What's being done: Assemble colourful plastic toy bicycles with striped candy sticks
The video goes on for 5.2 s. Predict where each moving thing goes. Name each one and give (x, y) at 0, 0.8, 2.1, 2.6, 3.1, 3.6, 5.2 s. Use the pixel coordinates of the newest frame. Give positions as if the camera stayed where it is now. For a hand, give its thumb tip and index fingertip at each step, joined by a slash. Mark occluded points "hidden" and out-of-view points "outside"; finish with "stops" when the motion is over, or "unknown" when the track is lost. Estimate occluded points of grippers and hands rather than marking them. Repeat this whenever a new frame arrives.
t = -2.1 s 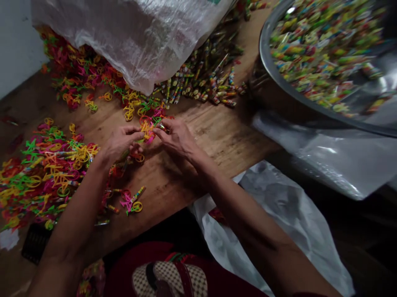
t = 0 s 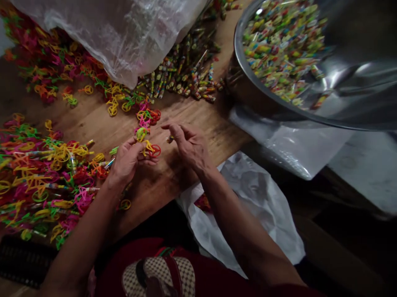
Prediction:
yellow toy bicycle with green and red wheels: (147, 144) (150, 157) hidden hidden hidden hidden hidden
striped candy stick: (170, 139) (156, 152) hidden hidden hidden hidden hidden
pink toy bicycle with yellow wheel: (144, 120) (144, 120) (144, 120) (141, 115) (126, 138) (137, 149) hidden
yellow striped candy stick: hidden hidden hidden hidden (184, 112) (156, 142) hidden
left hand: (152, 144)/(146, 143) (160, 157)/(155, 159) (80, 142)/(82, 147) (138, 123)/(135, 123) (133, 139)/(132, 142) (141, 148)/(143, 151) (95, 142)/(97, 139)
right hand: (170, 127)/(164, 136) (156, 154)/(154, 154) (157, 140)/(154, 144) (202, 96)/(201, 94) (184, 116)/(183, 115) (149, 146)/(152, 144) (181, 125)/(175, 124)

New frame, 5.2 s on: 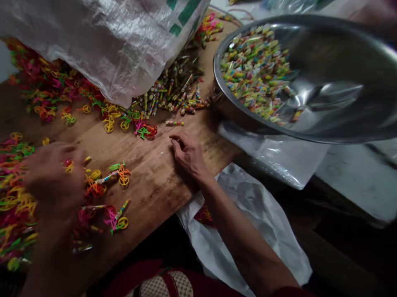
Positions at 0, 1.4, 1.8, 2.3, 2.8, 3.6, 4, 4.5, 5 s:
green toy bicycle with pink and red wheels: (145, 130) (140, 171) (147, 179) (147, 190) hidden hidden hidden hidden hidden
striped candy stick: (174, 123) (147, 167) (153, 174) (150, 184) hidden hidden hidden hidden hidden
orange toy bicycle with red and pink wheels: hidden (142, 131) (142, 131) (142, 131) (142, 131) (130, 124) (114, 120) (118, 142) (126, 146)
green toy bicycle with yellow wheel: hidden (127, 123) (127, 123) (127, 123) (127, 123) (121, 127) (125, 144) (124, 148) (137, 156)
left hand: (91, 161)/(93, 157) (142, 172)/(141, 171) (148, 178)/(145, 178) (150, 189)/(144, 191) (81, 156)/(84, 151) (135, 131)/(127, 131) (122, 123)/(120, 125) (115, 141)/(116, 142) (128, 149)/(127, 150)
right hand: (173, 141)/(168, 140) (149, 172)/(143, 167) (155, 176)/(148, 176) (151, 190)/(142, 195) (165, 131)/(161, 133) (184, 166)/(182, 165) (206, 142)/(204, 140) (185, 114)/(183, 108) (150, 158)/(146, 154)

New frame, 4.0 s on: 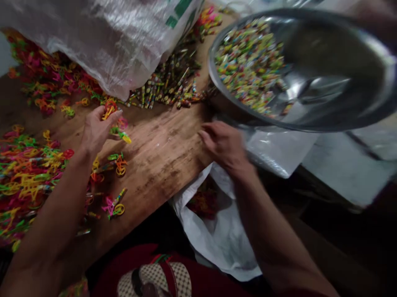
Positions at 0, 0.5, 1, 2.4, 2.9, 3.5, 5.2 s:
orange toy bicycle with red and pink wheels: (112, 111) (115, 133) (123, 137) (143, 156) (147, 159) (152, 161) hidden
striped candy stick: hidden hidden (149, 139) (137, 151) (145, 154) (148, 155) hidden
green toy bicycle with yellow wheel: (122, 134) (121, 139) (133, 147) (153, 142) (157, 142) (157, 142) (164, 145)
left hand: (119, 115)/(117, 117) (112, 132)/(113, 133) (125, 140)/(124, 141) (146, 155)/(142, 156) (151, 160)/(148, 161) (156, 160)/(150, 162) unknown
right hand: (198, 134)/(197, 132) (180, 108)/(178, 102) (146, 148)/(141, 145) (154, 146)/(152, 149) (153, 157)/(149, 154) (158, 160)/(154, 159) (166, 154)/(162, 149)

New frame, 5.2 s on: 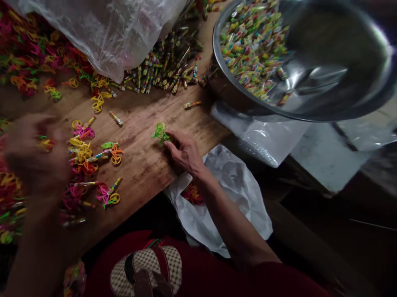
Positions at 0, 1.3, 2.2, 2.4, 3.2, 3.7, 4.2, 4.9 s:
green toy bicycle with yellow wheel: (161, 133) (139, 147) (145, 147) (148, 147) (147, 150) (142, 150) hidden hidden
orange striped candy stick: (192, 105) (143, 141) (151, 143) (153, 142) (151, 149) (152, 152) hidden hidden
yellow and white striped candy stick: (116, 119) (116, 119) (116, 119) (116, 119) (116, 119) (116, 119) (114, 119) (160, 132)
right hand: (162, 142)/(159, 137) (146, 145)/(139, 143) (152, 147)/(145, 147) (155, 144)/(149, 144) (152, 150)/(145, 150) (152, 155)/(148, 145) (115, 125)/(117, 120) (157, 136)/(159, 137)

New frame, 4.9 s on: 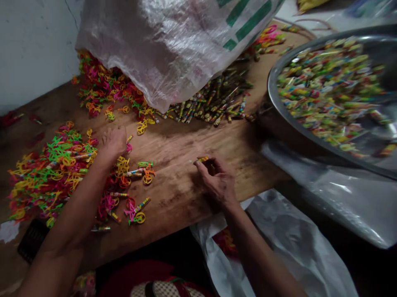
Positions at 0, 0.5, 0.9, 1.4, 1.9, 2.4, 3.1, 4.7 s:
all-yellow toy bicycle: (144, 125) (153, 123) (166, 153) (169, 162) (173, 165) (177, 166) (189, 176) hidden
yellow and white striped candy stick: (202, 160) (197, 165) (187, 158) (179, 163) (181, 164) (186, 166) hidden hidden
left hand: (127, 145)/(126, 136) (155, 130)/(151, 128) (167, 153)/(164, 155) (170, 161)/(170, 163) (173, 162)/(176, 165) (180, 163)/(177, 165) (194, 172)/(185, 174) (65, 154)/(62, 168)
right hand: (197, 163)/(198, 164) (192, 167)/(189, 165) (187, 159)/(183, 156) (183, 165)/(175, 161) (186, 169)/(178, 164) (186, 170)/(182, 165) (196, 179)/(191, 180) (148, 138)/(144, 133)

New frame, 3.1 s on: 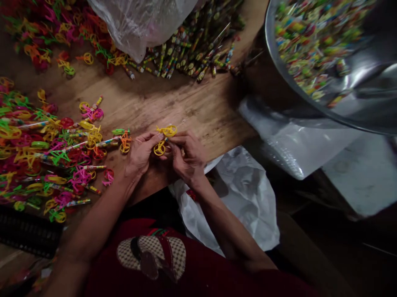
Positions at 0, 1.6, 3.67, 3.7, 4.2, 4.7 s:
bunch of loose colourful toy bicycles: hidden (64, 20) (126, 82) (129, 81) (132, 80) (153, 90)
left hand: (169, 135)/(161, 139) outside (123, 94)/(107, 68) (123, 94)/(107, 68) (92, 142)/(91, 131) (82, 150)/(83, 143)
right hand: (171, 142)/(165, 145) (117, 100)/(111, 94) (152, 99)/(150, 102) (152, 96)/(151, 100) (64, 93)/(63, 89) (117, 98)/(112, 98)

